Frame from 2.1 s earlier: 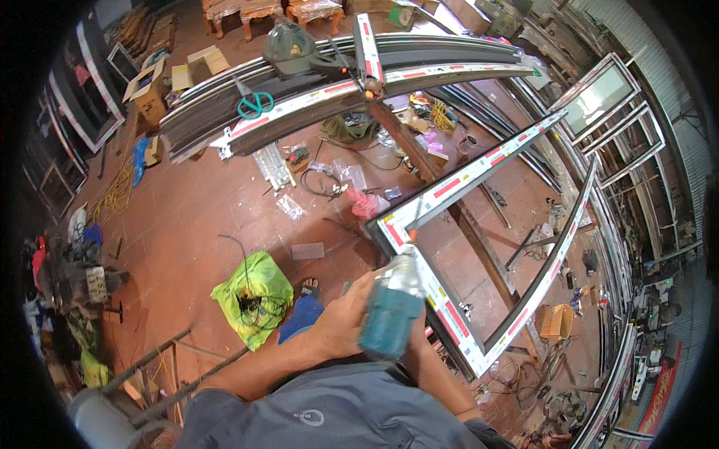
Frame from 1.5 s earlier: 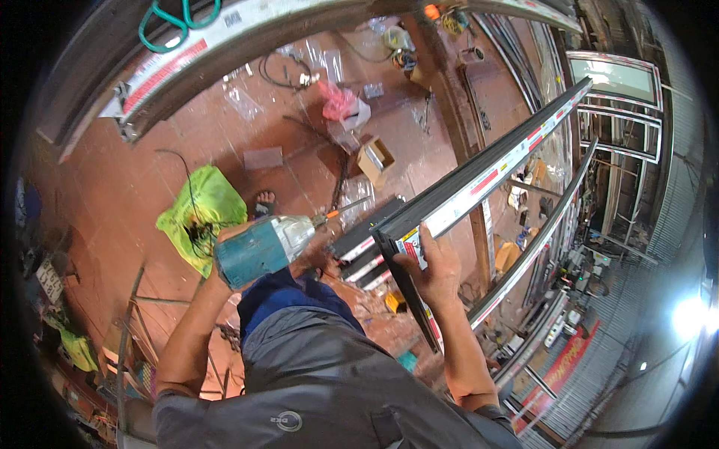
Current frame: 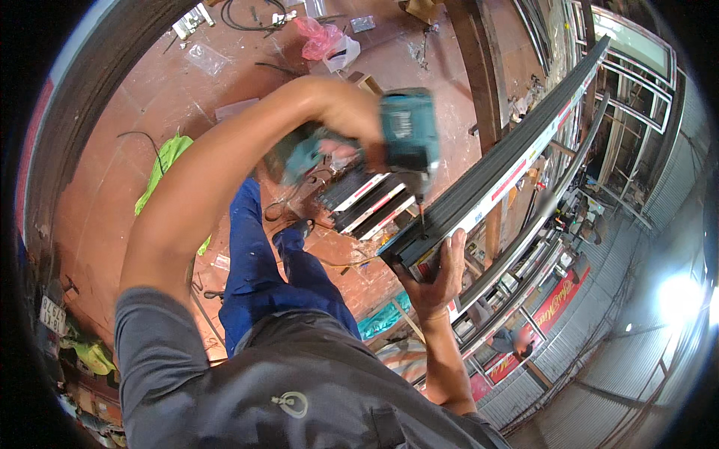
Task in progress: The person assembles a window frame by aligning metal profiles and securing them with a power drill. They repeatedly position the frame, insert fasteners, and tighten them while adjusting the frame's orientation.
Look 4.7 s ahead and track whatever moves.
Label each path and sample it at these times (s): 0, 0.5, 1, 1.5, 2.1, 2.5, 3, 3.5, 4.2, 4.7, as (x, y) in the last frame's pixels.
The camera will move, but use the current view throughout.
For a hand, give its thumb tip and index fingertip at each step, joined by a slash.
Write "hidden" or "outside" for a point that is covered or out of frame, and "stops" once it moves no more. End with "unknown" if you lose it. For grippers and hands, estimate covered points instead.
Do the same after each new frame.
teal cordless drill: (407, 137) (265, 166) (270, 137) (222, 196) (241, 258) (243, 254) (224, 299) (238, 316) (234, 230) (248, 174)
three-sided aluminium window frame: (483, 196) (458, 203) (445, 191) (458, 214) (466, 214) (471, 215) (478, 215) (478, 215) (478, 215) (490, 175)
left hand: (376, 179)/(358, 164) (268, 196)/(271, 158) (272, 172)/(266, 153) (244, 207)/(233, 200) (249, 251)/(251, 251) (251, 250)/(252, 245) (239, 294)/(247, 289) (269, 314)/(260, 293) (265, 263)/(267, 224) (257, 216)/(265, 179)
right hand: (396, 262)/(447, 238) (388, 266)/(435, 236) (384, 263)/(432, 232) (366, 314)/(398, 282) (225, 119)/(229, 112) (226, 120)/(230, 118) (234, 272)/(232, 270) (397, 351)/(383, 337) (452, 286)/(434, 268) (388, 269)/(431, 239)

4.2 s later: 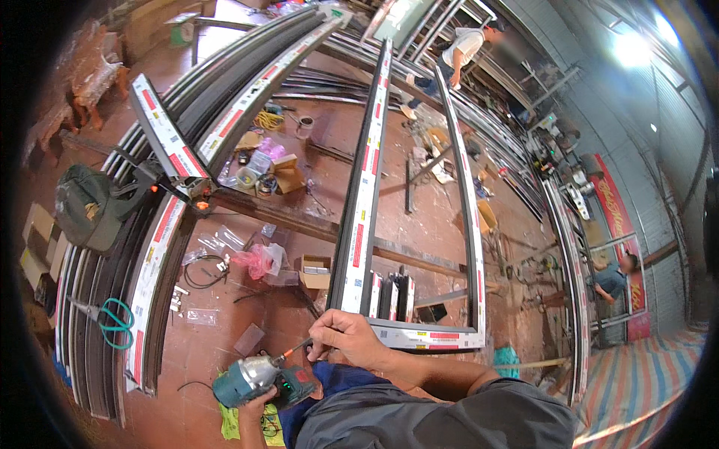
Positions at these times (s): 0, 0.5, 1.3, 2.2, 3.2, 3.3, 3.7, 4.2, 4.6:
teal cordless drill: (247, 379) (248, 357) (273, 344) (280, 275) (275, 319) (277, 321) (273, 310) stops
three-sided aluminium window frame: (359, 241) (359, 251) (366, 263) (358, 257) (383, 268) (383, 268) (386, 266) stops
left hand: (273, 389)/(263, 370) (265, 374)/(260, 356) (284, 363)/(276, 340) (271, 297)/(270, 290) (271, 340)/(274, 315) (270, 340)/(272, 313) (274, 328)/(278, 309) stops
right hand: (315, 332)/(311, 331) (352, 354)/(355, 318) (352, 346)/(358, 310) (348, 354)/(352, 305) (353, 352)/(361, 302) (354, 354)/(360, 301) stops

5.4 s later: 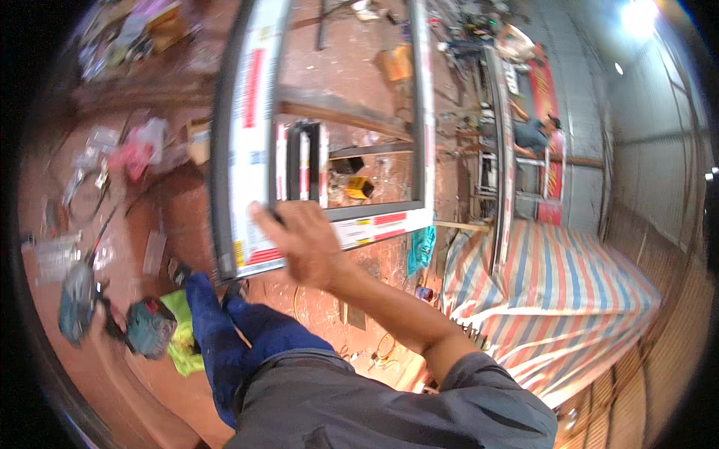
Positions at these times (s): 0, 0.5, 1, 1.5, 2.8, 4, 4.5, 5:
teal cordless drill: (81, 301) (306, 347) (367, 328) (276, 350) (229, 334) (224, 332) (226, 331) (236, 328)
three-sided aluminium window frame: (249, 146) (363, 241) (320, 208) (288, 198) (254, 163) (237, 159) stops
left hand: (140, 289)/(141, 281) (311, 389)/(299, 357) (228, 216)/(207, 198) (228, 200)/(221, 199) (301, 214)/(269, 169) (303, 209)/(276, 166) stops
right hand: (261, 275)/(257, 206) (320, 380)/(298, 343) (344, 336)/(344, 318) (269, 349)/(265, 328) (226, 339)/(240, 320) (219, 337)/(224, 312) (220, 339)/(227, 316) (223, 340)/(238, 320)

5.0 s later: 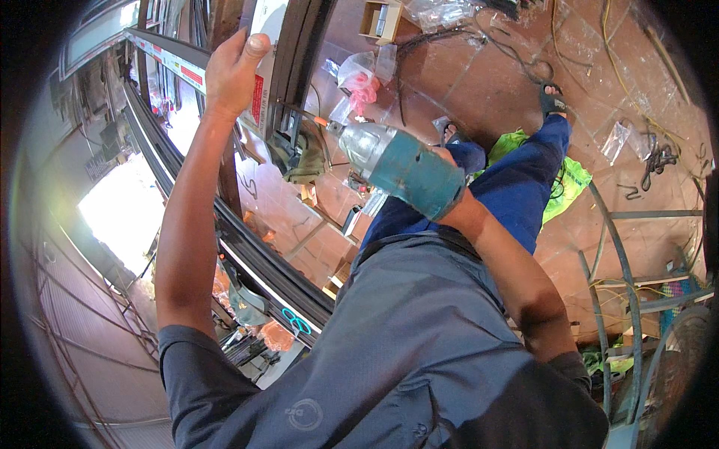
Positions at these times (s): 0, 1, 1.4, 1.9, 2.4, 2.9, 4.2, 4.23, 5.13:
teal cordless drill: (401, 168) (381, 179) (380, 180) (378, 175) (509, 168) (652, 199) (663, 91) (658, 91) (656, 88)
three-sided aluminium window frame: (281, 56) (268, 38) (268, 40) (268, 37) (261, 55) (272, 49) outside outside hidden
left hand: (262, 33)/(265, 33) (242, 41)/(248, 60) (243, 44)/(246, 62) (235, 44)/(249, 56) (216, 103)/(240, 96) (273, 150)/(290, 146) (211, 125)/(241, 133) (210, 123)/(239, 131) unknown
right hand: (392, 191)/(387, 158) (382, 199)/(378, 170) (382, 187)/(378, 152) (388, 175)/(385, 141) (505, 157)/(497, 130) (626, 201)/(628, 192) (665, 96)/(658, 95) (664, 95)/(658, 96) (656, 134)/(653, 136)

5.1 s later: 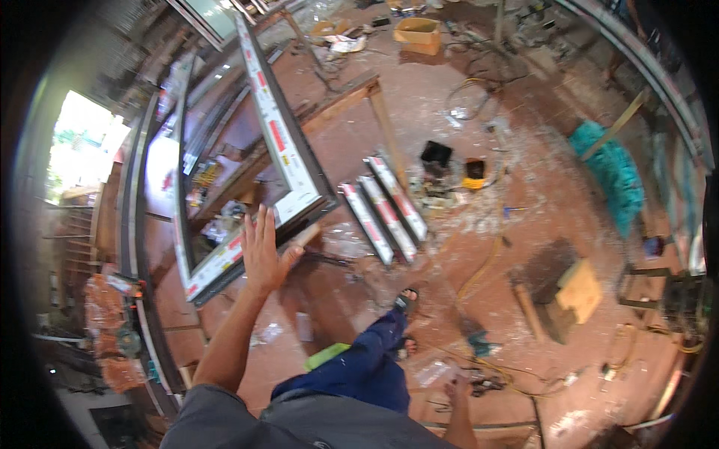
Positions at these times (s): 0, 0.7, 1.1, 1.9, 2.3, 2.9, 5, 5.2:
three-sided aluminium window frame: (275, 213) (293, 146) (283, 153) (264, 125) (267, 107) (266, 77) (96, 207) (107, 93)
left hand: (303, 250)/(268, 211) (313, 213)/(296, 193) (309, 182)/(274, 189) (277, 161)/(247, 172) (272, 141)/(260, 156) (211, 109)/(200, 124) unknown
right hand: (458, 374)/(456, 376) (556, 299)/(550, 304) (564, 148)/(566, 156) (466, 36)/(467, 40) (313, 25)/(315, 31) (249, 51)/(252, 60) unknown

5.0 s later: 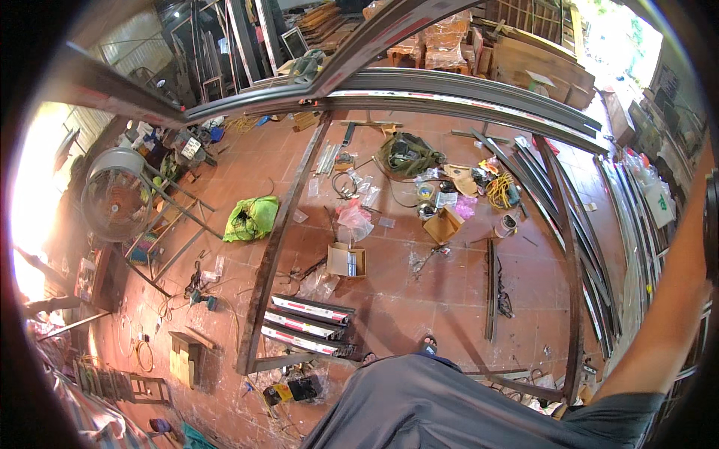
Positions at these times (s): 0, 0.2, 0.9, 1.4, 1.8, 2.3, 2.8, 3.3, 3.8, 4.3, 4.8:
three-sided aluminium window frame: (253, 101) (301, 84) (336, 168) (357, 321) (320, 314) (330, 309) (322, 303) (255, 272) (260, 262) (234, 288) (181, 279)
left hand: (104, 226)/(74, 199) (118, 299)/(95, 286) (223, 219)/(216, 204) (398, 336)/(413, 322) (430, 332)/(440, 325) (450, 328)/(457, 325) (424, 345)/(415, 345) (326, 438)/(330, 441) outside (221, 426)/(227, 431) (155, 319)/(159, 320)

